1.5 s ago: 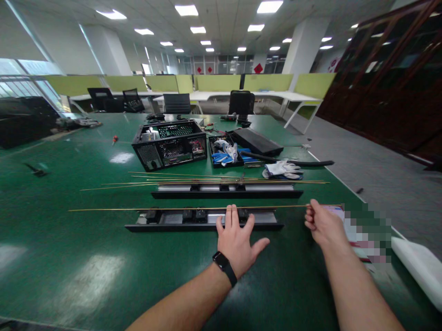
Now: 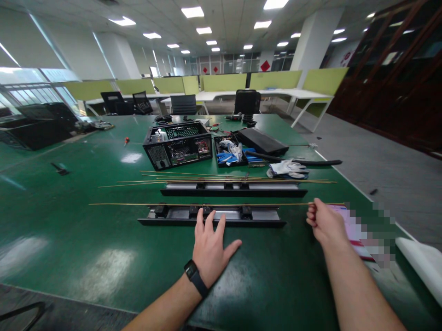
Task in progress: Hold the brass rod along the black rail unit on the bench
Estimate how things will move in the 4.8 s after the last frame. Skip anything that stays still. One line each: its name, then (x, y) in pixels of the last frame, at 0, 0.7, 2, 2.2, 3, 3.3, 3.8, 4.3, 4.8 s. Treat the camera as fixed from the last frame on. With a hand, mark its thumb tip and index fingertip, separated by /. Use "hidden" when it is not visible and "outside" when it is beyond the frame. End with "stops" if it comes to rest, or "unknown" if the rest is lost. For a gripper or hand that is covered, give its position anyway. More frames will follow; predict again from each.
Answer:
long thin brass rod: (218, 205) (217, 204) (214, 205) (208, 205) (211, 205) (210, 205) (197, 205) (196, 205) (202, 205)
left hand: (235, 238)/(224, 215) (233, 240)/(225, 217) (269, 239)/(257, 209) (269, 239)/(256, 209) (267, 237)/(256, 210) (267, 237)/(256, 210) (266, 236)/(257, 210) (262, 235)/(256, 210) (260, 233)/(255, 211)
right hand: (311, 198)/(311, 203) (310, 196)/(312, 203) (310, 196)/(310, 203) (303, 195)/(303, 203) (313, 195)/(311, 203) (319, 196)/(314, 203) (304, 194)/(301, 202) (296, 193)/(296, 203) (297, 192)/(295, 203)

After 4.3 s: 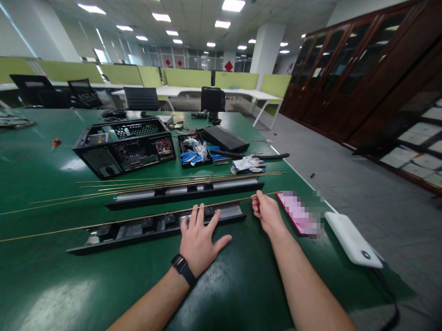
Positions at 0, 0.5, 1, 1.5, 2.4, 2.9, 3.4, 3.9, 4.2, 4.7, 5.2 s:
long thin brass rod: (153, 216) (160, 215) (172, 213) (170, 214) (168, 215) (165, 215) (156, 216) (182, 211) (188, 210) (195, 209) (179, 211)

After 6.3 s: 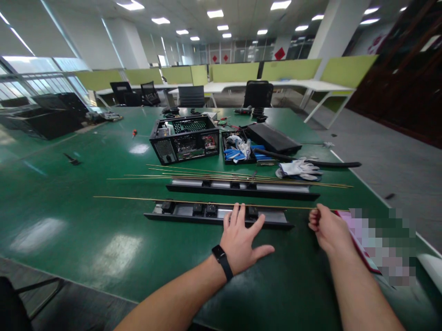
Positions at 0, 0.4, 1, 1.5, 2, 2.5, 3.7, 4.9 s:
long thin brass rod: (221, 204) (223, 204) (221, 203) (217, 203) (216, 203) (214, 203) (211, 203) (219, 204)
left hand: (273, 250)/(264, 217) (233, 244)/(227, 220) (238, 236)/(231, 212) (243, 236)/(234, 213) (258, 245)/(247, 216) (268, 246)/(260, 218) (274, 246)/(263, 213) (269, 242)/(262, 217)
right hand: (315, 204)/(315, 211) (315, 205)/(315, 211) (315, 204)/(314, 211) (315, 204)/(315, 211) (314, 203)/(315, 211) (314, 203)/(316, 211) (313, 205)/(313, 212) (326, 206)/(326, 212)

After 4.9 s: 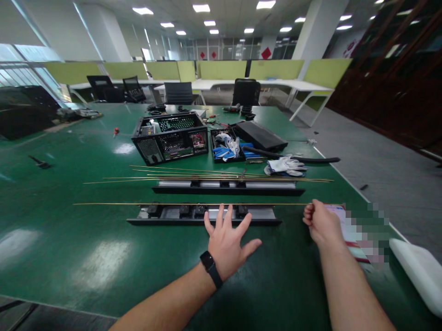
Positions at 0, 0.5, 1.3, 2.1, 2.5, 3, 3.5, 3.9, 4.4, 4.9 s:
long thin brass rod: (209, 204) (208, 204) (208, 204) (183, 204) (203, 203) (206, 203) (207, 203) (196, 203) (194, 203) (208, 204)
left hand: (258, 240)/(251, 215) (245, 226)/(232, 207) (248, 231)/(236, 207) (248, 229)/(237, 207) (249, 229)/(238, 210) (214, 235)/(208, 221) (177, 218)/(164, 207) (177, 218)/(167, 207) (176, 216)/(167, 207) (174, 215)/(165, 208)
right hand: (310, 200)/(311, 206) (310, 200)/(311, 206) (309, 199)/(311, 206) (284, 197)/(285, 207) (301, 200)/(301, 206) (301, 199)/(301, 206) (300, 199)/(300, 206) (287, 197)/(287, 208) (287, 197)/(287, 208) (306, 198)/(307, 205)

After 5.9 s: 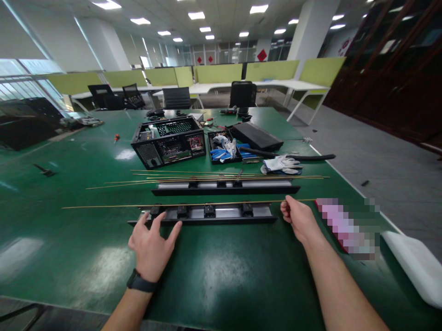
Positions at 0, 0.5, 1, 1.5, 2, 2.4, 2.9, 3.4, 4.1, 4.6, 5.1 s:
long thin brass rod: (190, 204) (187, 204) (196, 204) (206, 203) (189, 204) (187, 204) (186, 205) (198, 204) (189, 205) (198, 204) (198, 205)
left hand: (175, 221)/(163, 213) (225, 235)/(217, 212) (227, 232)/(217, 209) (226, 231)/(217, 209) (228, 232)/(220, 210) (231, 233)/(223, 211) (264, 242)/(257, 210) (266, 240)/(257, 208) stops
right hand: (282, 195)/(283, 205) (280, 195)/(282, 205) (294, 193)/(295, 203) (307, 196)/(308, 202) (288, 197)/(286, 205) (283, 195)/(283, 205) (282, 195)/(284, 205) (300, 193)/(302, 202) (289, 195)/(290, 203) (298, 196)/(297, 202) (300, 196)/(299, 202)

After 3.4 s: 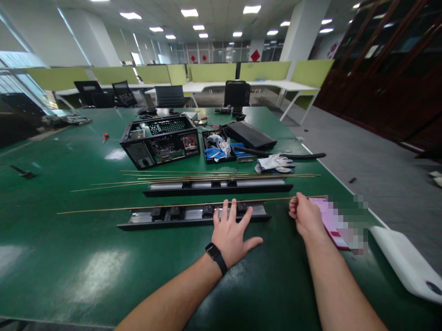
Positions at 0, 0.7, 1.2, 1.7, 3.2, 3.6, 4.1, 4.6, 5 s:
long thin brass rod: (193, 204) (183, 205) (192, 205) (193, 205) (192, 205) (192, 205) (191, 205) (195, 205) (196, 204)
left hand: (261, 239)/(252, 207) (261, 238)/(252, 208) (261, 238)/(252, 208) (260, 238)/(251, 208) (260, 241)/(245, 208) (261, 240)/(246, 208) (259, 239)/(246, 208) (254, 237)/(242, 207) (253, 237)/(241, 207)
right hand: (293, 191)/(295, 200) (283, 193)/(284, 201) (292, 194)/(291, 200) (293, 194)/(292, 200) (292, 195)/(292, 201) (291, 194)/(291, 201) (291, 194)/(291, 201) (294, 193)/(296, 200) (294, 192)/(295, 201)

